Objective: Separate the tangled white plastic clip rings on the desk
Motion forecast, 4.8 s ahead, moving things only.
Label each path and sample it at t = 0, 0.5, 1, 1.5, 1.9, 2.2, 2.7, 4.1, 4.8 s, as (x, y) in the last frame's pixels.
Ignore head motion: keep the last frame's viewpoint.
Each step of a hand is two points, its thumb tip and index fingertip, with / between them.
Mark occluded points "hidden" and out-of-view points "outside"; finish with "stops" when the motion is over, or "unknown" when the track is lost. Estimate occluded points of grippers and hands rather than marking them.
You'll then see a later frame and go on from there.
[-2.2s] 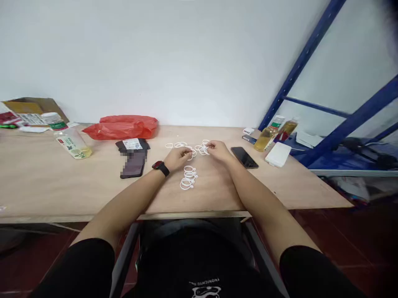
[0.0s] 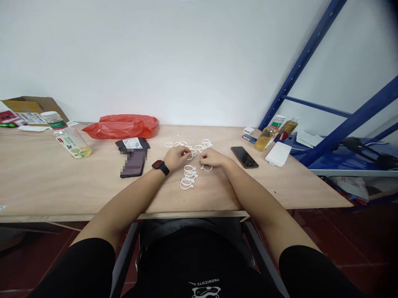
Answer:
white plastic clip ring: hidden (208, 144) (208, 144) (208, 144) (206, 145) (197, 147) (190, 151) (192, 156) (189, 162)
left hand: (191, 153)/(190, 155) (191, 157)/(191, 157) (191, 157)/(191, 158) (191, 157)/(191, 158) (191, 157)/(191, 158) (192, 153)/(192, 146) (192, 155)/(192, 146) (193, 153)/(193, 153) (189, 159)/(191, 161)
right hand: (201, 161)/(203, 164) (215, 149)/(210, 142) (213, 149)/(213, 144) (214, 148)/(211, 145) (211, 150)/(211, 149) (202, 149)/(201, 148) (196, 151)/(194, 149) (192, 153)/(194, 153) (203, 144)/(203, 145)

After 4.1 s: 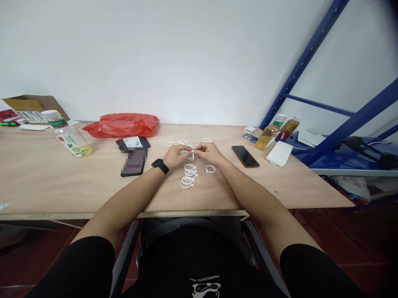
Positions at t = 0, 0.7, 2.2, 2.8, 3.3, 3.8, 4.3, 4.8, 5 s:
white plastic clip ring: (192, 155) (190, 161) (189, 168) hidden hidden hidden hidden hidden hidden
white plastic clip ring: hidden (203, 149) (205, 144) (189, 152) (193, 156) (191, 157) (191, 164) (192, 168) (192, 168)
left hand: (193, 152)/(193, 152) (189, 159)/(192, 160) (192, 155)/(189, 161) (193, 153)/(192, 149) (191, 152)/(193, 153) (193, 153)/(192, 155) (190, 164)/(192, 166) (195, 159)/(190, 164) (194, 157)/(189, 162)
right hand: (192, 152)/(194, 152) (203, 143)/(203, 144) (210, 142)/(208, 140) (194, 152)/(193, 151) (192, 152)/(192, 151) (192, 153)/(193, 154) (208, 150)/(205, 148) (200, 154)/(201, 151) (203, 154)/(202, 152)

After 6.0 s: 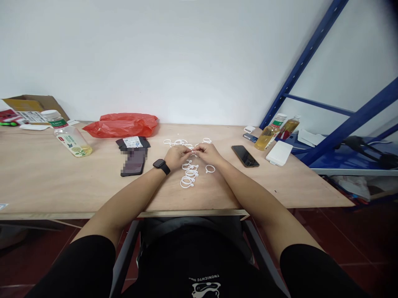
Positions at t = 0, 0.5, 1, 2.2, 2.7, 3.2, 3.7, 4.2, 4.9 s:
white plastic clip ring: (192, 153) (192, 155) (193, 162) (200, 167) stops
white plastic clip ring: (199, 146) (199, 146) (199, 146) (199, 145) (190, 153) (192, 154) (192, 163) (192, 167) hidden
white plastic clip ring: hidden hidden hidden hidden hidden hidden (207, 146) (203, 144) (191, 155)
left hand: (192, 153)/(191, 155) (189, 152)/(189, 154) (190, 160)/(191, 161) (190, 152)/(191, 154) (191, 155)/(194, 153) (189, 153)/(191, 154) (191, 161)/(193, 162) (192, 155)/(194, 152) (190, 152)/(193, 153)
right hand: (193, 152)/(192, 152) (196, 147)/(195, 147) (205, 151)/(200, 147) (204, 146)/(205, 147) (194, 154)/(193, 155) (191, 153)/(191, 154) (213, 147)/(211, 142) (208, 146)/(205, 146) (193, 154)/(191, 153)

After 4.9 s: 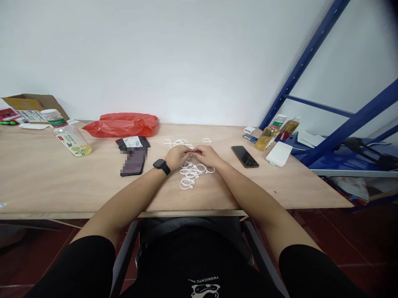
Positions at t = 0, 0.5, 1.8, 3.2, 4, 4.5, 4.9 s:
white plastic clip ring: (191, 155) (190, 158) (191, 164) (190, 164) hidden hidden hidden
white plastic clip ring: (207, 141) (207, 141) (207, 141) (190, 149) (192, 153) (191, 159) (191, 161)
left hand: (190, 152)/(193, 153) (189, 159)/(189, 159) (191, 160)/(192, 162) (190, 153)/(191, 144) (192, 154)/(193, 151) (193, 160)/(193, 157) (196, 159)/(195, 157)
right hand: (193, 154)/(191, 153) (194, 157)/(189, 156) (209, 144)/(208, 138) (196, 149)/(192, 145) (193, 151)/(191, 152) (199, 152)/(193, 148) (194, 155)/(189, 153)

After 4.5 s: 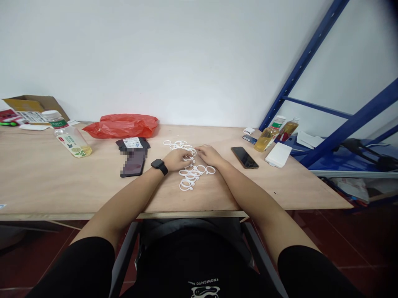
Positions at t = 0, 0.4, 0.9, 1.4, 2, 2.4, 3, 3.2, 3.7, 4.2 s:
left hand: (192, 161)/(193, 158) (195, 160)/(195, 158) (186, 149)/(187, 149) (185, 147)/(187, 145) (188, 149)/(188, 149) (190, 150)/(192, 150) (189, 150)/(191, 150) (187, 151)/(189, 151) (187, 155)/(188, 153) (188, 150)/(189, 150)
right hand: (198, 153)/(193, 149) (194, 156)/(189, 154) (195, 154)/(191, 153) (193, 154)/(188, 155) (192, 151)/(189, 148) (191, 150)/(190, 150) (194, 151)/(193, 150) (203, 152)/(203, 153) (195, 155)/(194, 152) (193, 152)/(193, 147)

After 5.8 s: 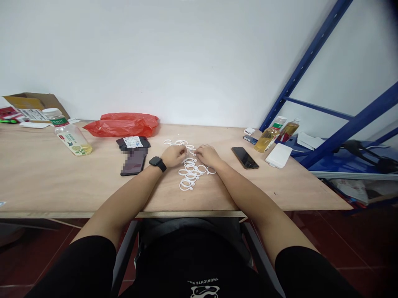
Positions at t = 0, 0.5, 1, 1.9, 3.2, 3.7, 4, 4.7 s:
white plastic clip ring: hidden hidden hidden (191, 150) (190, 150) (195, 162) stops
white plastic clip ring: (168, 142) (168, 142) (168, 142) (168, 142) (168, 142) (173, 145) (176, 147) (181, 147)
left hand: (185, 154)/(186, 155) (189, 153)/(189, 152) (190, 152)/(191, 152) (186, 151)/(186, 152) (190, 149)/(192, 150) (178, 147)/(177, 145) (177, 150)/(177, 149) (179, 147)/(180, 147)
right hand: (197, 154)/(194, 154) (195, 153)/(193, 154) (192, 152)/(190, 150) (198, 153)/(194, 147) (191, 150)/(188, 146) (201, 150)/(197, 149) (200, 150)/(197, 148) (196, 149)/(193, 146)

